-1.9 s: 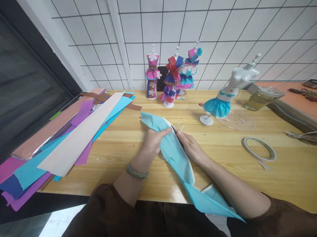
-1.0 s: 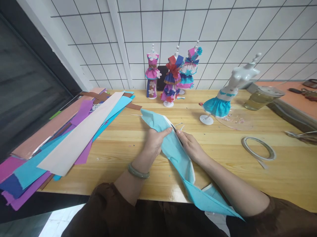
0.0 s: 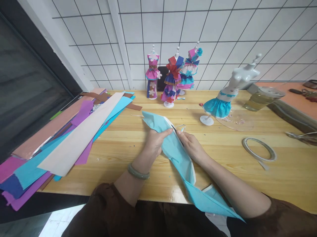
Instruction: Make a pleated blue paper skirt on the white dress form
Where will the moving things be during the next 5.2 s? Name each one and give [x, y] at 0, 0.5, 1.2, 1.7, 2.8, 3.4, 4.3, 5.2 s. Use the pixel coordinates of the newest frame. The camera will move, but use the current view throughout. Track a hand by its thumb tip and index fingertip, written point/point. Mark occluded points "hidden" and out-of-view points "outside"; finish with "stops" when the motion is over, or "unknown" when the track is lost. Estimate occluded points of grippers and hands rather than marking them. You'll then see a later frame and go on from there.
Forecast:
light blue paper strip with taped edge: [180, 161] [178, 161] [180, 162] [180, 162] [172, 164] [175, 163] [177, 163] [180, 163]
left hand: [175, 129]/[169, 125] [175, 129]/[170, 126] [177, 130]/[172, 125] [177, 130]/[171, 124] [168, 126]/[164, 124] [169, 125]/[165, 124] [169, 126]/[165, 124] [174, 128]/[169, 125]

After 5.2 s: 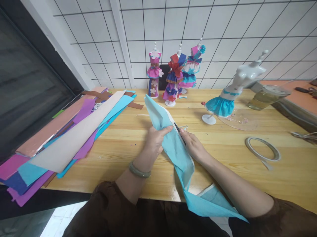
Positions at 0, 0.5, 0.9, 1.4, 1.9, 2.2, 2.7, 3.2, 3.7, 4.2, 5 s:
light blue paper strip with taped edge: [182, 162] [182, 162] [182, 162] [182, 162] [182, 162] [183, 163] [183, 163] [182, 164] [176, 165] [170, 166] [166, 168]
left hand: [176, 126]/[170, 124] [175, 127]/[169, 124] [175, 128]/[170, 125] [175, 128]/[170, 125] [175, 128]/[170, 125] [176, 128]/[170, 125] [175, 128]/[171, 125] [174, 126]/[170, 123] [158, 117]/[157, 117] [153, 114]/[154, 114] [146, 111]/[145, 107]
right hand: [179, 129]/[174, 139] [179, 129]/[174, 139] [178, 129]/[175, 140] [178, 129]/[175, 140] [178, 129]/[174, 139] [178, 129]/[176, 140] [178, 129]/[176, 140] [178, 130]/[179, 141] [179, 130]/[181, 142] [177, 134]/[179, 144] [177, 134]/[179, 145]

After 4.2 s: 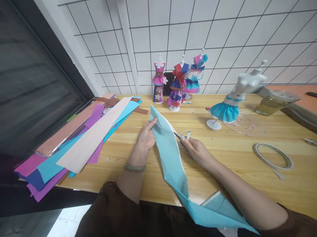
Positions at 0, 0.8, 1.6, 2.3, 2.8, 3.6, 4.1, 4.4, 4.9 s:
light blue paper strip with taped edge: [174, 170] [170, 172] [180, 193] [181, 197] [182, 198] [181, 194] [179, 191] [179, 189] [178, 185]
yellow-handled thread snips: [179, 137] [179, 138] [196, 133] [198, 134] [199, 134] [202, 133] [207, 130] [210, 128] [205, 128]
left hand: [158, 119]/[159, 118] [151, 116]/[150, 112] [181, 137]/[181, 137] [184, 140]/[184, 139] [183, 134]/[183, 137] [178, 129]/[176, 130] [173, 126]/[173, 127] [176, 127]/[176, 127] [177, 130]/[176, 128]
right hand: [181, 138]/[183, 149] [181, 139]/[183, 149] [190, 133]/[190, 141] [190, 141]/[193, 142] [191, 142]/[190, 141] [192, 137]/[193, 134] [193, 131]/[197, 130] [196, 129]/[200, 128] [192, 128]/[197, 130]

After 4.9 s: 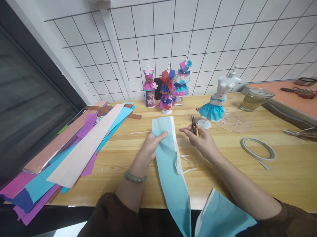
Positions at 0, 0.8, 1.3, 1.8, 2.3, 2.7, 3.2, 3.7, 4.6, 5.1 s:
light blue paper strip with taped edge: [174, 188] [172, 178] [171, 177] [172, 177] [172, 179] [171, 180] [169, 180] [170, 175] stops
yellow-handled thread snips: [195, 128] [185, 135] [180, 141] [180, 141] [180, 138] [185, 136] [176, 144] [174, 141] [177, 150] [178, 149]
thin blue and white paper trimming: [188, 165] [175, 144] [180, 161] [181, 162] [175, 144] [187, 163] [187, 163] [187, 163] hidden hidden
left hand: [170, 133]/[169, 131] [155, 126]/[154, 127] [156, 128]/[154, 128] [156, 128]/[154, 127] [159, 131]/[157, 129] [155, 130]/[153, 128] [156, 129]/[154, 128] [162, 131]/[159, 131] [162, 131]/[158, 129] [166, 133]/[161, 131]
right hand: [183, 129]/[188, 131] [178, 141]/[180, 139] [173, 146]/[176, 145] [171, 149]/[176, 146] [176, 143]/[176, 141] [178, 138]/[175, 142] [172, 144]/[169, 153] [173, 141]/[177, 153] [173, 140]/[177, 157] [174, 138]/[177, 153]

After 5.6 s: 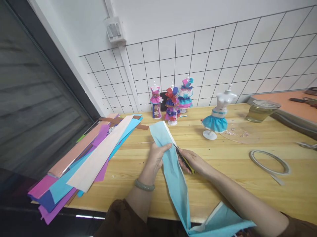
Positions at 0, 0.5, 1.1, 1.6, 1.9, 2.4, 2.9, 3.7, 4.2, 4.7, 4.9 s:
light blue paper strip with taped edge: [178, 186] [179, 188] [181, 189] [182, 189] [182, 188] [182, 189] [182, 190] stops
right hand: [178, 148]/[181, 164] [179, 147]/[182, 163] [179, 147]/[183, 160] [179, 148]/[182, 159] [179, 147]/[183, 160] [180, 146]/[185, 160] [179, 146]/[183, 159] stops

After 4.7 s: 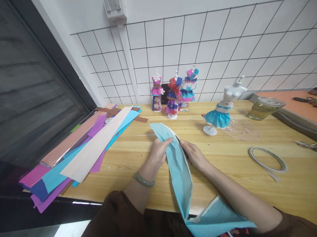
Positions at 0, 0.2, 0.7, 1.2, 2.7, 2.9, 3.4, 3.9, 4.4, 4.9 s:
left hand: [176, 138]/[172, 138] [176, 138]/[172, 138] [178, 140]/[174, 139] [178, 140]/[175, 139] [179, 141]/[175, 139] [179, 141]/[175, 139] [179, 140]/[175, 139] [176, 137]/[173, 138] [170, 134]/[167, 134] [171, 136]/[166, 133]

